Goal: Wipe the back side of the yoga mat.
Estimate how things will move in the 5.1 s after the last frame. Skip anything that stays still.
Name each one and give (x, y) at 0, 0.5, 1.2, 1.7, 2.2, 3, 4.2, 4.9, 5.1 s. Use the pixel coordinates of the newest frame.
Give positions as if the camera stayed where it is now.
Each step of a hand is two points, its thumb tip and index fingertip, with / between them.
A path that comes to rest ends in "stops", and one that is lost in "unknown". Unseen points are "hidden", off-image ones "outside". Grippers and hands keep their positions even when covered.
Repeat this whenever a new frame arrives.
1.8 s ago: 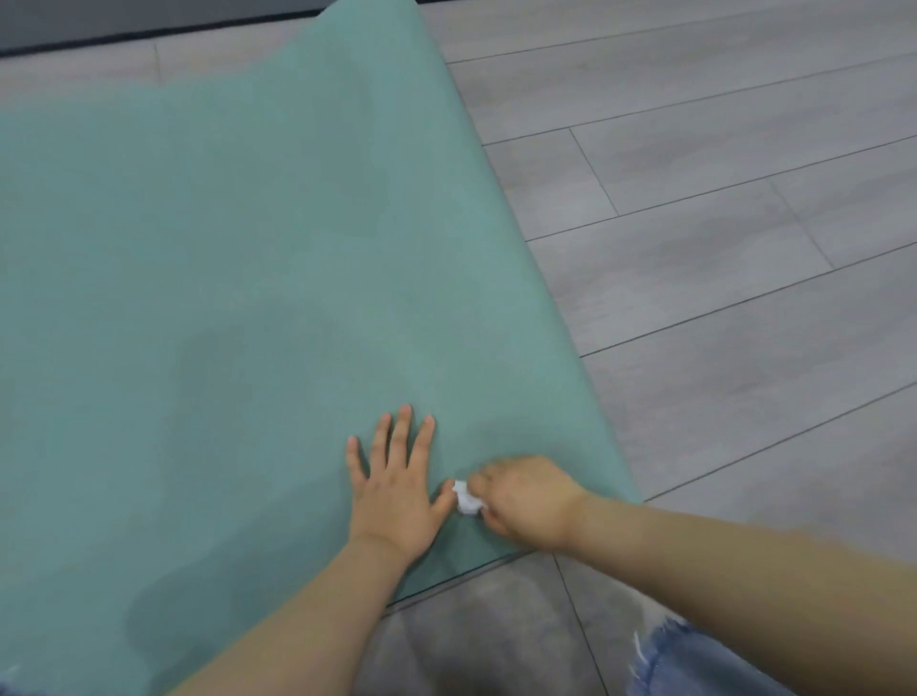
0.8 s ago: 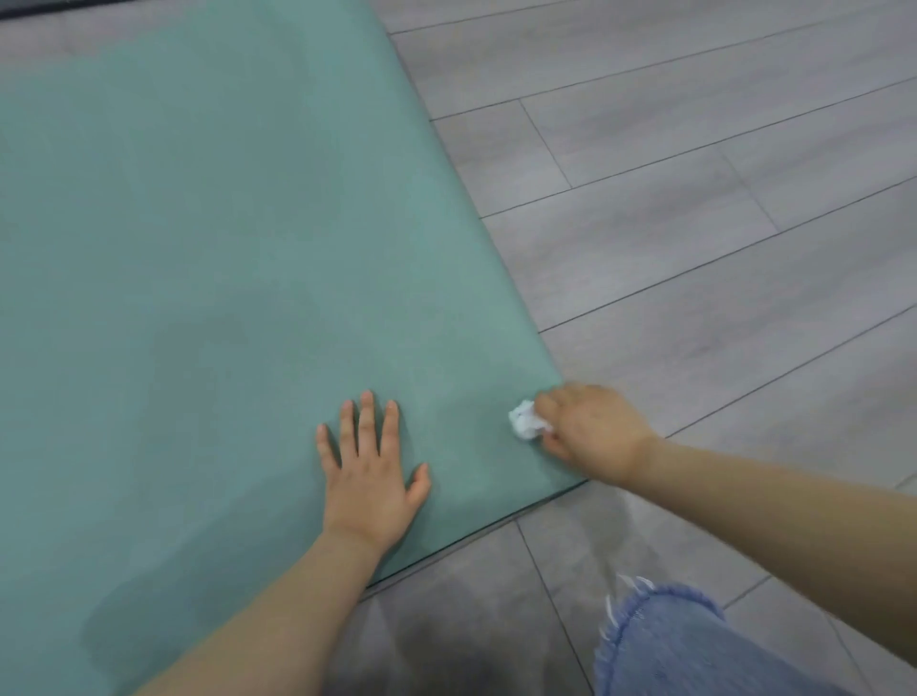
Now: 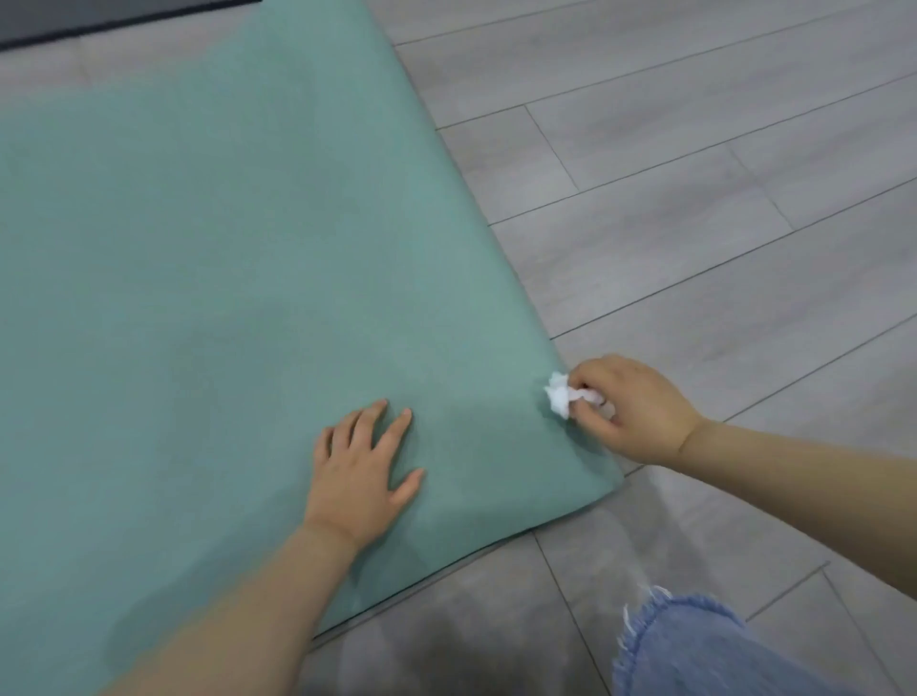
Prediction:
green yoga mat: (215, 309) (215, 309) (215, 309) (215, 309) (215, 309) (215, 309) (215, 309) (109, 345) (40, 380)
crumpled white wipe: (567, 395) (419, 384) (440, 310) (489, 409) (558, 494) (514, 372) (560, 369) (469, 365) (391, 361)
left hand: (417, 471)/(400, 420) (401, 471)/(345, 419) (399, 477)/(349, 427) (403, 481)/(408, 424) (419, 476)/(449, 406) (426, 467)/(454, 398) (409, 447)/(438, 390) (397, 622)/(399, 454) (340, 549)/(322, 477)
right hand: (573, 405)/(580, 404) (436, 365)/(443, 367) (455, 304)/(458, 308) (507, 402)/(508, 399) (604, 498)/(592, 498) (543, 371)/(529, 364) (556, 344)/(569, 337) (473, 363)/(467, 353) (379, 355)/(384, 358)

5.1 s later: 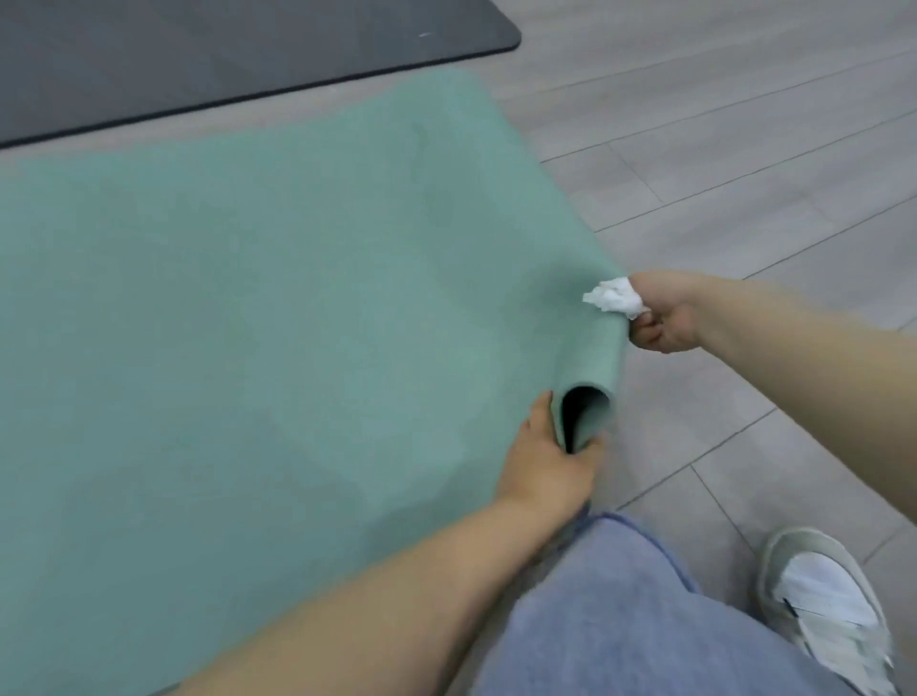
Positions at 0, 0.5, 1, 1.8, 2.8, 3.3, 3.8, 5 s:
green yoga mat: (251, 359) (140, 370) (100, 360) (107, 353) (130, 353) (125, 406) (121, 440) (189, 391)
crumpled white wipe: (615, 297) (386, 368) (193, 457) (270, 538) (362, 619) outside outside outside
left hand: (600, 438)/(546, 402) (200, 553)/(214, 532) outside outside outside outside outside outside
right hand: (595, 298)/(617, 291) (366, 356)/(376, 380) (207, 429)/(175, 451) (320, 500)/(282, 532) (327, 575)/(335, 628) (281, 680)/outside outside outside

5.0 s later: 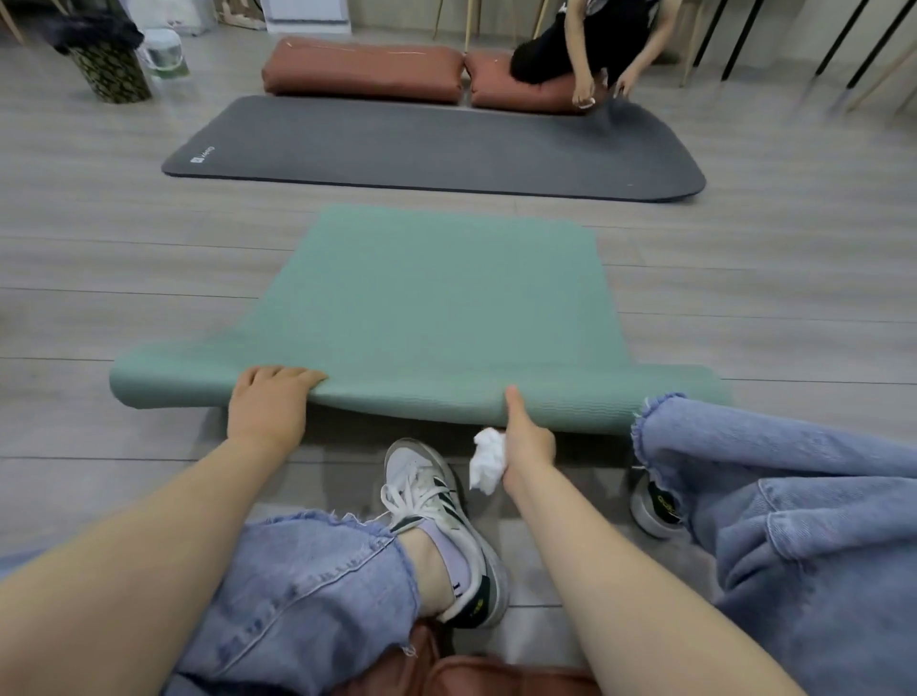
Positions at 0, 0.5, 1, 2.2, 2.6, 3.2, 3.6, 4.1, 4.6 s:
green yoga mat: (437, 316) (431, 317) (414, 309) (405, 321) (490, 338) (524, 331) (516, 316) (486, 321) (486, 321)
crumpled white wipe: (487, 459) (474, 456) (555, 425) (616, 426) (636, 515) (502, 512) (492, 433) (414, 349) (374, 341)
left hand: (285, 401)/(316, 372) (406, 432)/(440, 376) (370, 396)/(405, 376) (362, 421)/(356, 407) (382, 370)/(377, 360) (406, 369)/(396, 369) (355, 338)/(344, 329) (311, 340)/(299, 321) (301, 400)/(301, 370)
right hand: (514, 387)/(502, 427) (484, 421)/(474, 428) (584, 351)/(567, 391) (581, 375)/(588, 402) (582, 481)/(581, 487) (476, 480)/(470, 494) (476, 389)/(477, 401) (421, 340)/(424, 335) (371, 341)/(378, 335)

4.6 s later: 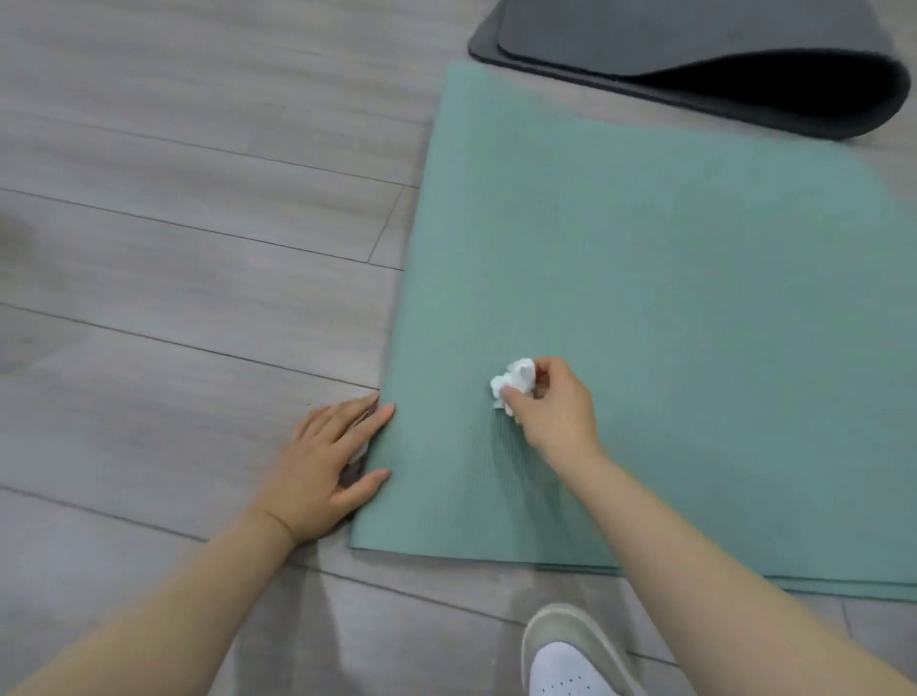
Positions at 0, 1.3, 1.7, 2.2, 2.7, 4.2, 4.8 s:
crumpled white wipe: (513, 385) (656, 304) (417, 307) (362, 332) (576, 320) (359, 353) (438, 359)
left hand: (383, 470)/(387, 408) (375, 473)/(386, 416) (375, 472)/(385, 415) stops
right hand: (507, 384)/(520, 375) (648, 303)/(674, 314) (436, 314)/(444, 311) (371, 353)/(382, 341) (568, 330)/(571, 333) (377, 374)/(366, 363) (445, 357)/(452, 356)

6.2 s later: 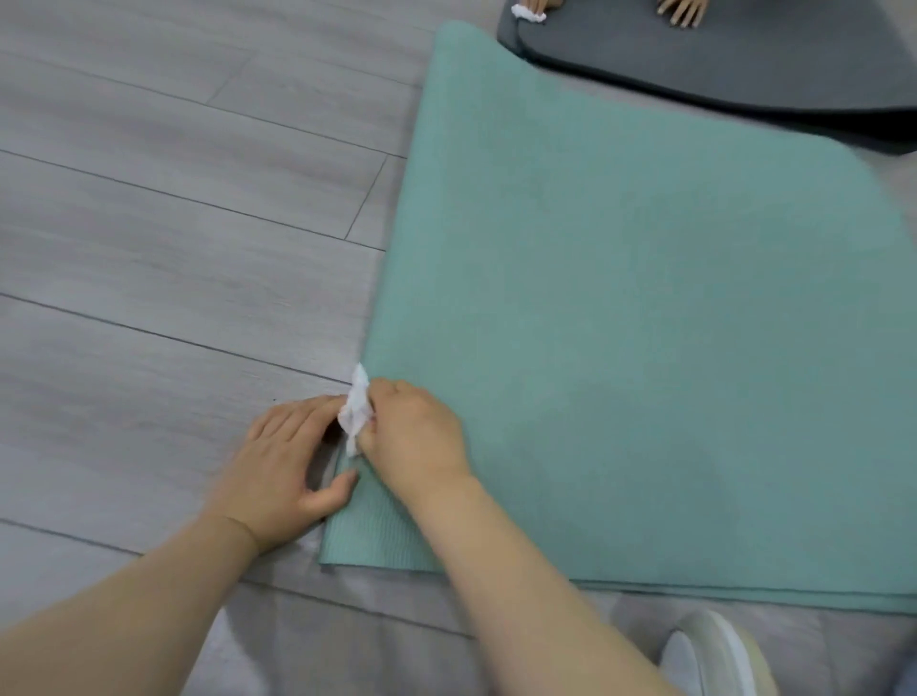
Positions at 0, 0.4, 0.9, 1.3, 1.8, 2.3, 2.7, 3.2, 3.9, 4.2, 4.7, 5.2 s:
crumpled white wipe: (355, 409) (495, 418) (543, 451) (468, 474) (366, 514) (309, 528) (413, 476) (362, 405) (378, 374) (394, 346) (448, 262) (435, 391)
left hand: (352, 475)/(348, 408) (350, 474)/(348, 403) (343, 467)/(351, 403) (344, 453)/(351, 399) stops
right hand: (362, 416)/(377, 397) (485, 430)/(497, 416) (546, 460)/(550, 449) (479, 486)/(481, 467) (381, 526)/(396, 521) (322, 528)/(334, 523) (448, 463)/(437, 464) (393, 410)/(391, 413) (402, 367)/(400, 371) (417, 370)/(417, 372) (469, 271)/(472, 271) (455, 381)/(460, 384)

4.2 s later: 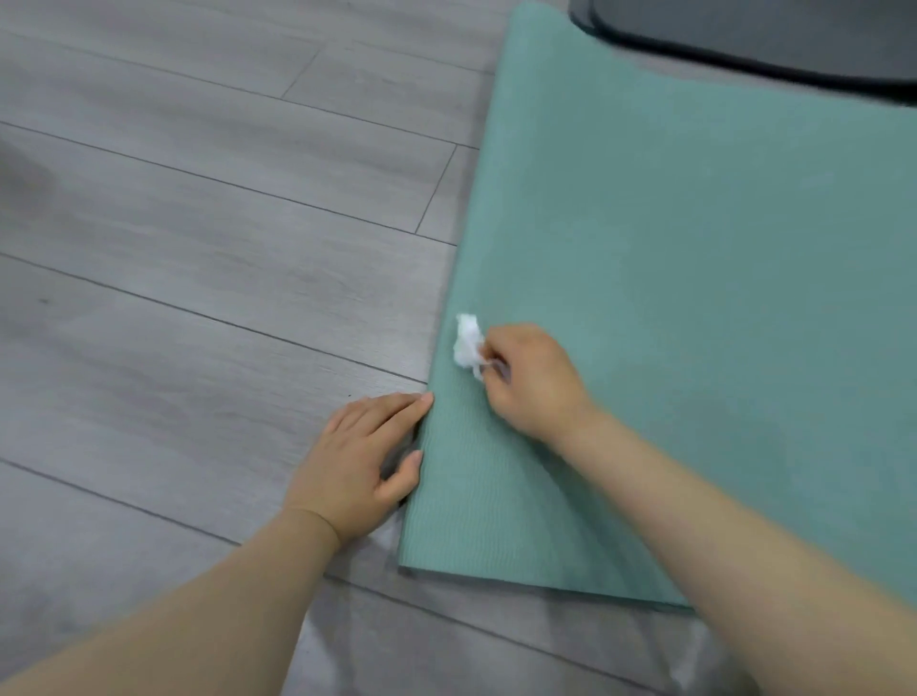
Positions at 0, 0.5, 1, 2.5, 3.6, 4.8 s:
crumpled white wipe: (470, 346) (523, 258) (512, 394) (629, 271) (679, 284) (677, 331)
right hand: (494, 371)/(493, 373) (546, 267)/(548, 267) (534, 385)/(538, 387) (627, 282)/(633, 287) (683, 294)/(695, 297) (694, 337)/(710, 338)

